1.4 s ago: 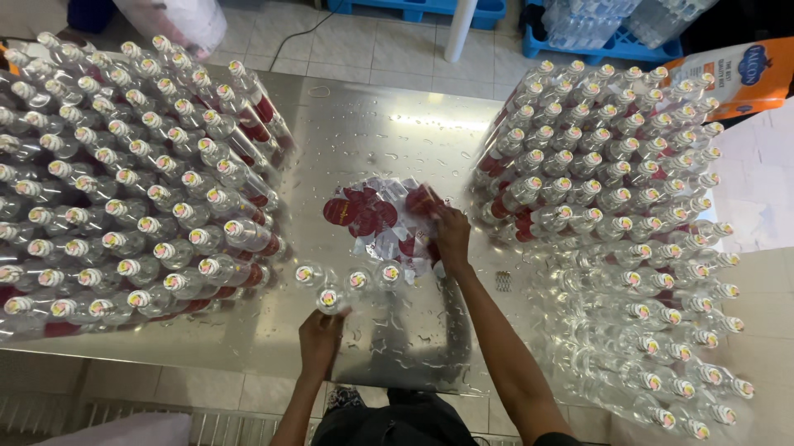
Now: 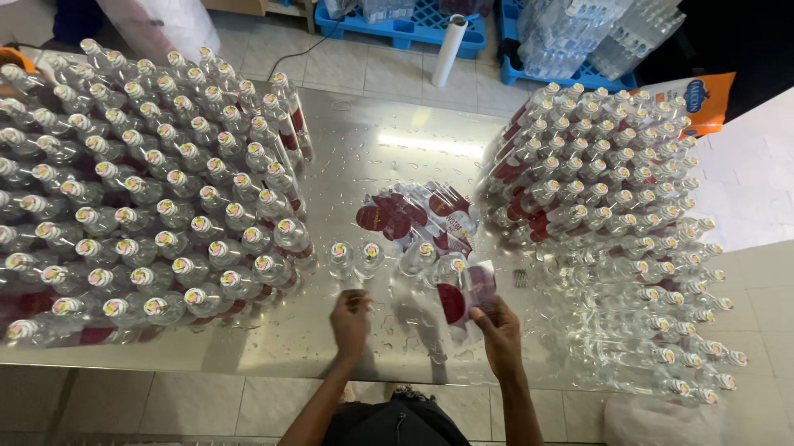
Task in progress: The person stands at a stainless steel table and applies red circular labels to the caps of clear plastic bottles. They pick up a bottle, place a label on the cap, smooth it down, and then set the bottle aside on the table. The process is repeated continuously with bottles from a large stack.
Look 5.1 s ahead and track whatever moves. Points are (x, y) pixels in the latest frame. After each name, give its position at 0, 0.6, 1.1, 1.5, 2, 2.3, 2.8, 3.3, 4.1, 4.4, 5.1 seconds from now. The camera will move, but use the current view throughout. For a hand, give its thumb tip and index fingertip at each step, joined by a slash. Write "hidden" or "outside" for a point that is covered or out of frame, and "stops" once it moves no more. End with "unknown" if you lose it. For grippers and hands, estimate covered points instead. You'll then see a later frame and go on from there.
clear plastic bottle: (342, 261) (367, 267) (359, 300) (359, 300) (359, 300) (359, 300) (359, 300) (360, 289) (360, 294) (360, 295) (329, 295)
red and clear label sleeve: (466, 294) (379, 330) (394, 321) (365, 320) (354, 286) (359, 277) (362, 286) (360, 293) (361, 303) (361, 305) hidden
left hand: (367, 298)/(366, 294) (387, 276)/(364, 252) (336, 325)/(315, 293) (357, 321)/(350, 287) (351, 291)/(336, 278) (348, 286)/(341, 274) (353, 291)/(354, 277) (364, 306)/(348, 284) (365, 310)/(347, 281) (364, 307)/(348, 280) (348, 301)/(317, 283)
right hand: (473, 313)/(470, 302) (394, 335)/(395, 337) (419, 318)/(410, 312) (393, 307)/(380, 301) (365, 298)/(381, 275) (372, 281)/(374, 270) (378, 292)/(379, 278) (356, 307)/(379, 279) (354, 308)/(367, 285) (352, 308)/(365, 286) (345, 280)/(336, 290)

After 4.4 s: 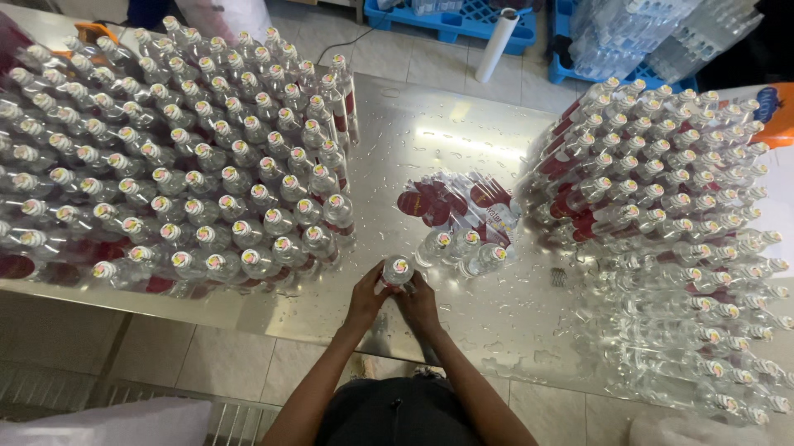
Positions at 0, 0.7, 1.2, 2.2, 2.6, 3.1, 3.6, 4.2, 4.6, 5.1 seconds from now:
clear plastic bottle: (398, 271) (369, 268) (252, 300) (246, 273) stops
clear plastic bottle: (435, 247) (435, 247) (435, 247) (435, 247) (435, 247) (429, 250) (398, 262) stops
red and clear label sleeve: (397, 282) hidden hidden hidden (263, 279) stops
red and clear label sleeve: hidden hidden hidden hidden hidden (490, 212) (487, 202) (425, 234) (411, 249) (404, 239)
left hand: (399, 286)/(386, 258) (385, 277)/(357, 257) (280, 303)/(218, 297) (283, 266)/(209, 281) (303, 291)/(244, 308) (443, 263)/(419, 223) (396, 264)/(356, 236) (415, 236)/(403, 199) (405, 248)/(381, 216) (398, 253)/(390, 232)
right hand: (389, 284)/(403, 265) (384, 257)/(374, 266) (318, 289)/(362, 230) (277, 258)/(340, 211) (391, 312)/(402, 287) (506, 241)/(507, 232) (497, 214)/(497, 208) (459, 229)/(446, 223) (416, 262)/(435, 234) (423, 252)/(417, 235)

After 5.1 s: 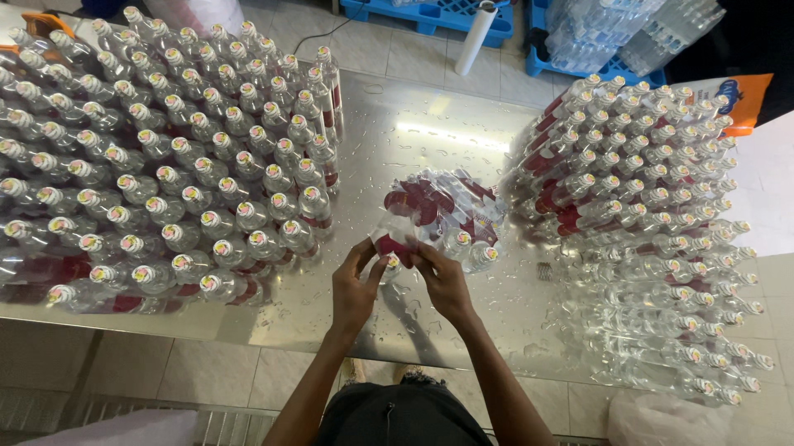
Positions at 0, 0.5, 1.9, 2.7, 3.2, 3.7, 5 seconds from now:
clear plastic bottle: (390, 266) (388, 268) (299, 274) (278, 278) stops
clear plastic bottle: (455, 247) (455, 247) (455, 247) (455, 247) (416, 251) hidden (401, 261)
red and clear label sleeve: (393, 243) (387, 262) (315, 268) (289, 283) stops
red and clear label sleeve: hidden hidden hidden (451, 194) (497, 192) (416, 267) (399, 252)
left hand: (389, 260)/(380, 238) (386, 277)/(380, 256) (316, 283)/(275, 267) (397, 272)/(368, 244) (428, 267)/(414, 228) (415, 273)/(419, 231) (391, 260)/(388, 240)
right hand: (413, 257)/(407, 240) (385, 282)/(400, 249) (397, 274)/(397, 251) (465, 212)/(459, 201) (523, 202)/(517, 189) (434, 269)/(421, 246) (398, 264)/(401, 237)

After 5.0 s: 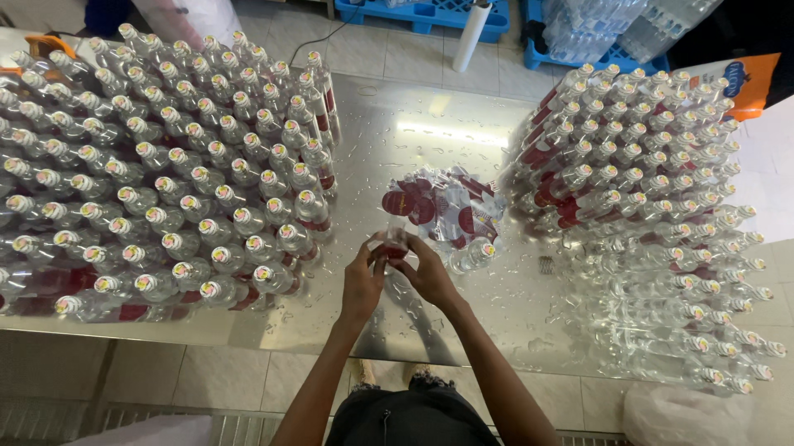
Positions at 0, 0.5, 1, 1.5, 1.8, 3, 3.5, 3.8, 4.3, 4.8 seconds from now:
clear plastic bottle: (396, 258) (390, 256) (381, 252) (382, 255) (379, 254) (316, 262) stops
clear plastic bottle: (474, 256) (474, 256) (474, 256) (474, 256) (474, 256) (474, 256) (473, 259) (423, 259) (401, 261) (401, 261)
red and clear label sleeve: (395, 249) (390, 263) (383, 265) (383, 268) (380, 267) (328, 267) stops
left hand: (385, 258)/(382, 238) (389, 268)/(376, 239) (406, 256)/(372, 224) (401, 262)/(373, 232) (400, 264)/(373, 232) (335, 311)/(331, 302) (485, 271)/(469, 239) (440, 271)/(416, 243) (409, 292)/(367, 264) (419, 316)/(423, 302)
right hand: (393, 261)/(395, 234) (388, 271)/(403, 242) (380, 273)/(388, 243) (373, 270)/(382, 243) (370, 271)/(378, 245) (355, 279)/(351, 255) (462, 236)/(452, 226) (455, 234)/(450, 228) (443, 243)/(444, 234) (497, 217)/(492, 211)

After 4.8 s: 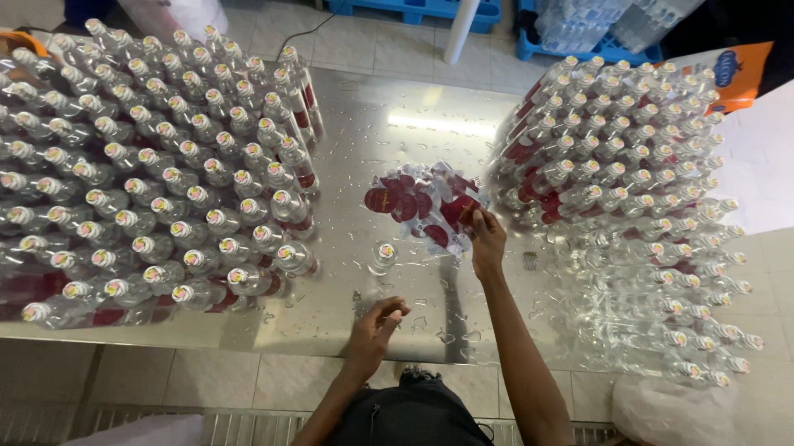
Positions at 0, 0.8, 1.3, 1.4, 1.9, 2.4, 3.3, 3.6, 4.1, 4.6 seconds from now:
clear plastic bottle: (383, 259) (383, 259) (383, 259) (383, 259) (379, 256) (380, 261) (372, 259) (345, 246) (343, 246) (310, 236)
red and clear label sleeve: (460, 213) (403, 300) (378, 266) (375, 258) (379, 252) (380, 269) (372, 270) (347, 258) (345, 258) hidden
left hand: (398, 314)/(403, 300) (393, 296)/(376, 264) (375, 280)/(361, 263) (378, 271)/(368, 256) (381, 265)/(374, 245) (389, 275)/(368, 246) (387, 267)/(367, 240) (360, 251)/(335, 230) (351, 246)/(335, 229) (370, 300)/(327, 275)
right hand: (477, 213)/(473, 207) (400, 304)/(409, 275) (393, 271)/(389, 258) (394, 262)/(390, 248) (378, 270)/(390, 239) (377, 273)/(390, 249) (362, 271)/(371, 247) (338, 266)/(347, 240) (338, 264)/(347, 237) (342, 250)/(344, 219)

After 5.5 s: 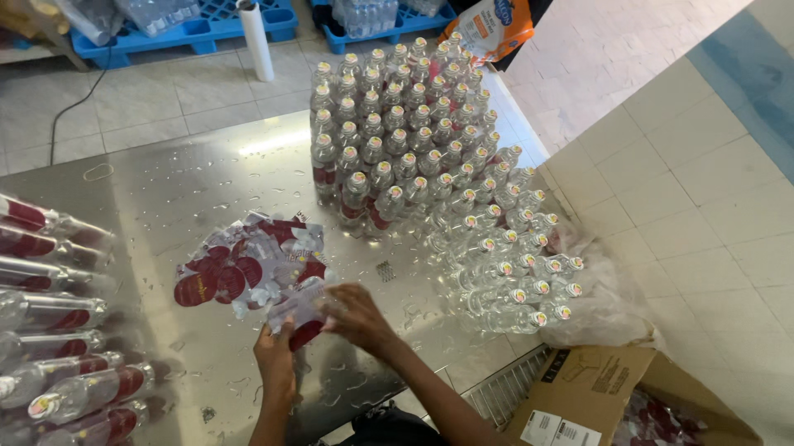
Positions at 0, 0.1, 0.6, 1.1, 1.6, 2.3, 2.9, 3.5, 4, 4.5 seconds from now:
clear plastic bottle: hidden hidden (414, 258) (237, 365) (236, 358) stops
red and clear label sleeve: (301, 316) (301, 322) (262, 359) (171, 408) (187, 410) (212, 411) (197, 395) (192, 390) (191, 379) (197, 366)
left hand: (291, 319)/(287, 312) (295, 323)/(292, 320) (250, 374)/(236, 363) (177, 440)/(166, 440) (218, 438)/(215, 434) (196, 424)/(181, 411) (183, 400)/(172, 396) (197, 383)/(171, 385) (205, 372)/(176, 370) (213, 373)/(176, 350)
right hand: (323, 329)/(320, 312) (391, 269)/(388, 259) (409, 255)/(415, 245) (232, 373)/(228, 356) (190, 436)/(199, 405) (232, 411)/(238, 376) (215, 375)/(205, 369) (230, 384)/(227, 357) (207, 384)/(201, 356) (220, 354)/(214, 342)

